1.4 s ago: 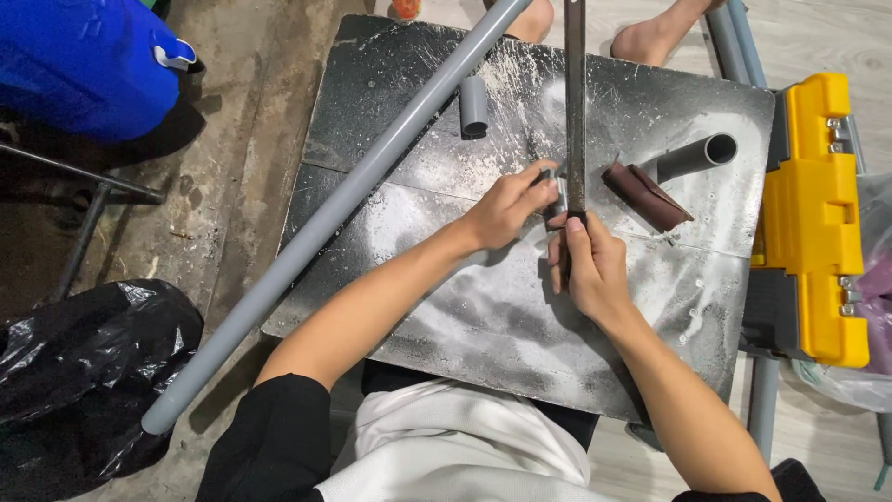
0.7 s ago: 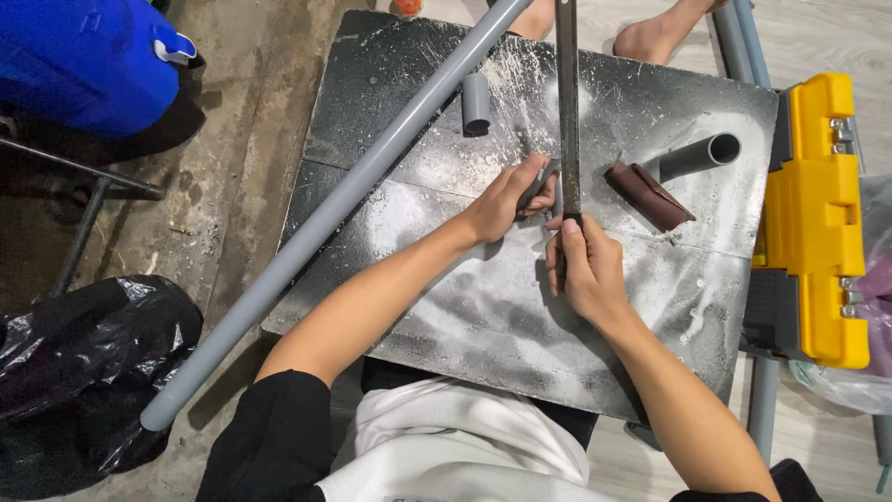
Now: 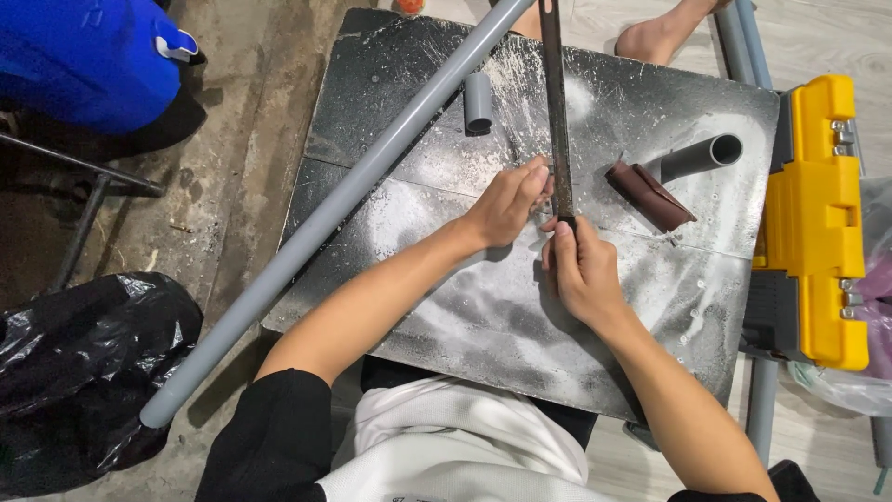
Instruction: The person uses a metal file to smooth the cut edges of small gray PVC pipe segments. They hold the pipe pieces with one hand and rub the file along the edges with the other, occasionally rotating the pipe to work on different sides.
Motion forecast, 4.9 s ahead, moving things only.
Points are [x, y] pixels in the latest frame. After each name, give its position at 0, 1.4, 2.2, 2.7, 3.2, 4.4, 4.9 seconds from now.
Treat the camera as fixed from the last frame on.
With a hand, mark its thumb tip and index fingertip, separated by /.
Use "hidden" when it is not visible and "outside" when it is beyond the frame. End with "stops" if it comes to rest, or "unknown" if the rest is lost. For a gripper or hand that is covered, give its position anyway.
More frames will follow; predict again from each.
long flat metal file: [557, 123] [568, 131] [579, 126] [597, 113] [574, 121] [590, 118] [574, 120]
left hand: [540, 170]/[548, 198] [536, 165]/[537, 201] [554, 167]/[545, 200] [561, 185]/[551, 210] [539, 159]/[550, 195] [559, 201]/[554, 219] [533, 161]/[542, 197]

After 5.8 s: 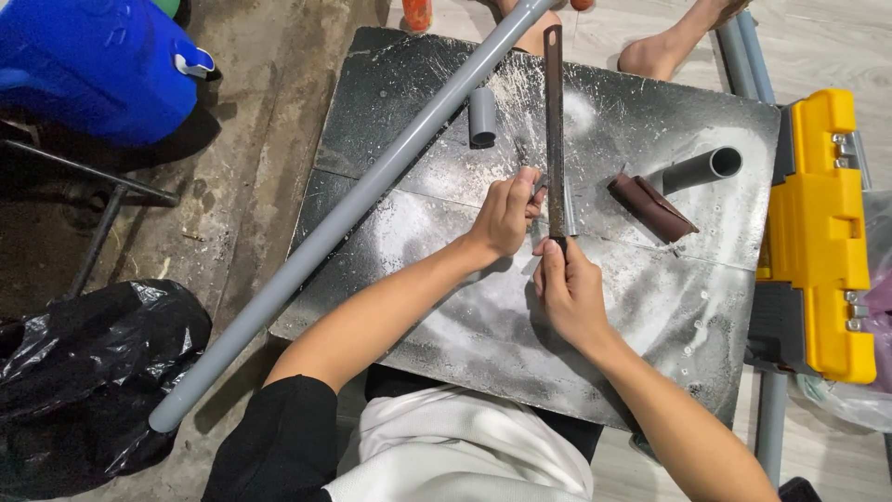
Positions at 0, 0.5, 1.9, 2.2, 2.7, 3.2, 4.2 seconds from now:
long flat metal file: [555, 142] [562, 141] [597, 132] [604, 126] [566, 138] [552, 143] [547, 145]
left hand: [526, 166]/[541, 205] [535, 172]/[547, 204] [567, 220]/[555, 233] [566, 215]/[555, 233] [518, 166]/[534, 205] stops
right hand: [554, 244]/[533, 258] [553, 240]/[531, 253] [578, 231]/[555, 258] [586, 227]/[562, 247] [561, 241]/[540, 252] [551, 245]/[530, 259] [548, 246]/[529, 258]

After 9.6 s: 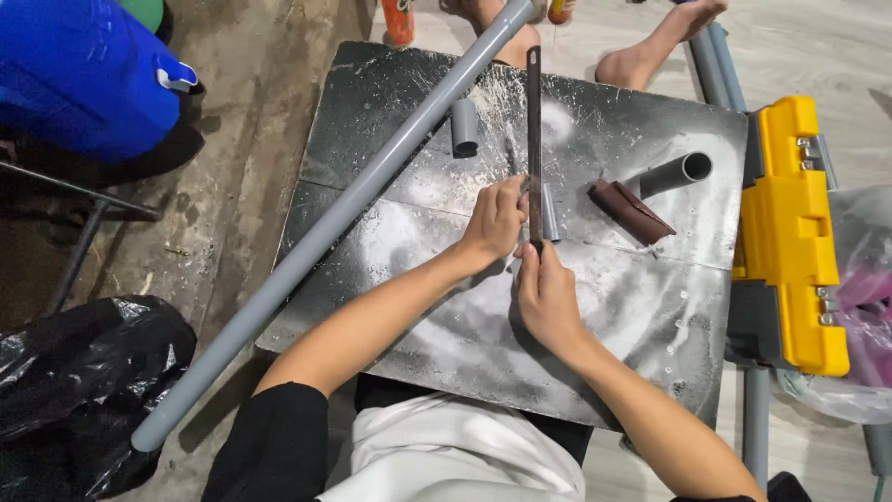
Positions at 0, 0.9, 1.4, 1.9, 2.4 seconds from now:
long flat metal file: [535, 156] [547, 152] [548, 150] [552, 138] [553, 128]
small gray PVC piece: [524, 188] [532, 197] [532, 199] [521, 208] [531, 202]
left hand: [519, 178]/[524, 218] [526, 187]/[526, 219] [524, 186]/[523, 215] [520, 186]/[544, 201] [532, 185]/[550, 190]
right hand: [530, 248]/[516, 260] [533, 247]/[517, 262] [533, 246]/[515, 262] [549, 235]/[526, 244] [571, 225]/[542, 236]

